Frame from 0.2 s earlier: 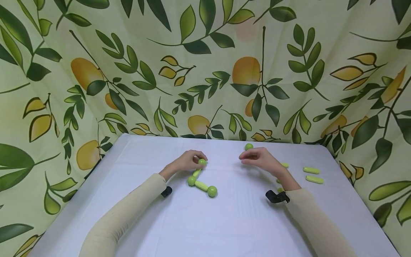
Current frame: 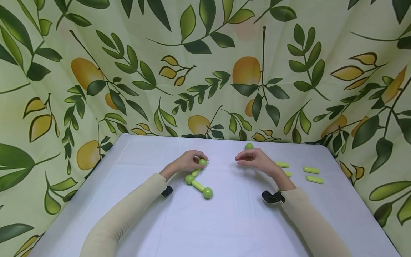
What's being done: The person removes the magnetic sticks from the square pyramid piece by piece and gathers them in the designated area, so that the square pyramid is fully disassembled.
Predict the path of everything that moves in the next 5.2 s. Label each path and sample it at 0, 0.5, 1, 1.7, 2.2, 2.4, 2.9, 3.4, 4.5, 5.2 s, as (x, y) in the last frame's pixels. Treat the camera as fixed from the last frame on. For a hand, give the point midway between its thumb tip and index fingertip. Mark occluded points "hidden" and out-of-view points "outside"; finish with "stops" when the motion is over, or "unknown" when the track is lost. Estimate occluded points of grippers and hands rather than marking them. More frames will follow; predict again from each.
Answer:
green magnetic ball: (203, 163) (206, 166) (206, 168) (205, 168) (211, 166) (217, 164) (238, 162) (255, 158) stops
green magnetic ball: (189, 179) (186, 174) (185, 171) (185, 165) stops
light green magnetic stick: (198, 186) (188, 184) (184, 181) (181, 178) stops
green magnetic ball: (207, 193) (191, 194) (184, 193) (179, 188) stops
left hand: (207, 165) (209, 167) (200, 172) (196, 171) (195, 171) (195, 170) (196, 170) (194, 170) stops
right hand: (239, 162) (229, 164) (215, 167) (202, 171) (209, 168) (215, 165) (237, 164) (256, 159) (260, 157) (258, 157)

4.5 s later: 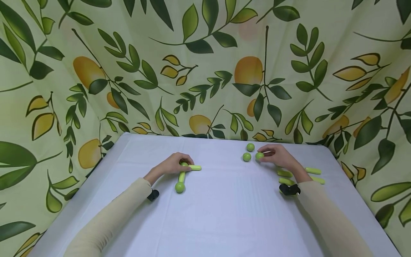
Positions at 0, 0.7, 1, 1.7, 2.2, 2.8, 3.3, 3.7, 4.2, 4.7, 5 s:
light green magnetic stick: (194, 168) (194, 168) (194, 168) (194, 167) (195, 167) (195, 168) (195, 168) (196, 168) (195, 168) (199, 167) (210, 165)
right hand: (261, 157) (260, 157) (259, 157) (262, 155) (263, 149) (244, 158) (211, 166) (196, 169) (195, 169) (199, 169) (210, 166)

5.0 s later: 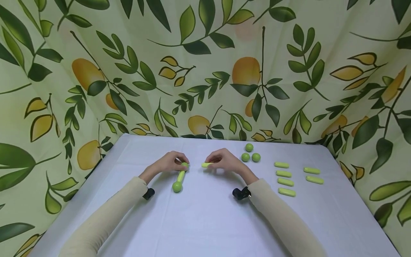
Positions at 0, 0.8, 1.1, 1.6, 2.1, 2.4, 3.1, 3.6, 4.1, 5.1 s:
light green magnetic stick: (208, 165) (248, 164) (259, 166) (278, 170) (308, 182) (315, 187) stops
green magnetic ball: (177, 186) (177, 187) (177, 187) (177, 187) (177, 187) (177, 187) (177, 187) (177, 187) (178, 187) (170, 175)
right hand: (209, 166) (249, 166) (261, 168) (280, 172) (311, 184) (320, 189) (321, 190) (319, 177) (287, 168) (239, 168)

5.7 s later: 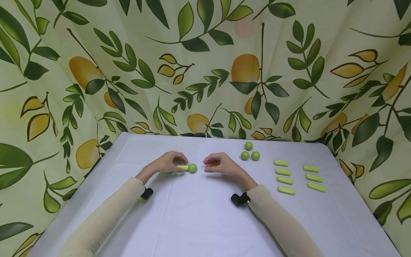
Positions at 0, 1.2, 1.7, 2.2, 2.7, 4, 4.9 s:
green magnetic ball: (193, 168) (196, 167) (215, 167) (241, 167) (258, 166) stops
left hand: (187, 169) (184, 170) (184, 169) (185, 169) (184, 169) (184, 169) (178, 165)
right hand: (206, 168) (194, 170) (214, 169) (241, 169) (259, 167) (259, 167) (246, 155)

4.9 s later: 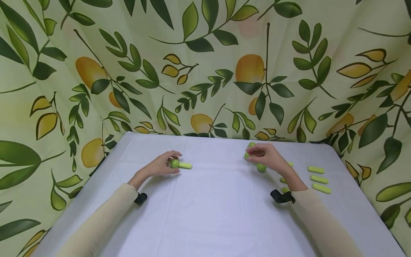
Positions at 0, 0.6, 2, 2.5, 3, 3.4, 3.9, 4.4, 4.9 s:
light green magnetic stick: (186, 166) (186, 166) (185, 166) (187, 168) (203, 163) (221, 162) (245, 165) (274, 170) (297, 178)
right hand: (250, 156) (225, 161) (183, 168) (185, 169) (201, 165) (219, 164) (244, 166) (272, 171) (297, 180)

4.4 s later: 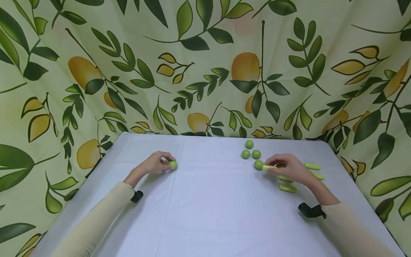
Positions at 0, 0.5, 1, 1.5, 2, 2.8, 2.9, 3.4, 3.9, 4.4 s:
light green magnetic stick: (270, 168) (294, 175) (315, 190) (319, 196) stops
green magnetic ball: (173, 165) (173, 165) (173, 165) (172, 165) (180, 164) (227, 165) (230, 165) (240, 164) (246, 163) (247, 163)
left hand: (175, 166) (174, 166) (174, 166) (174, 166) (182, 165) (230, 166) (233, 166) (244, 165) (250, 164) (251, 164)
right hand: (269, 169) (294, 177) (315, 193) (320, 199) stops

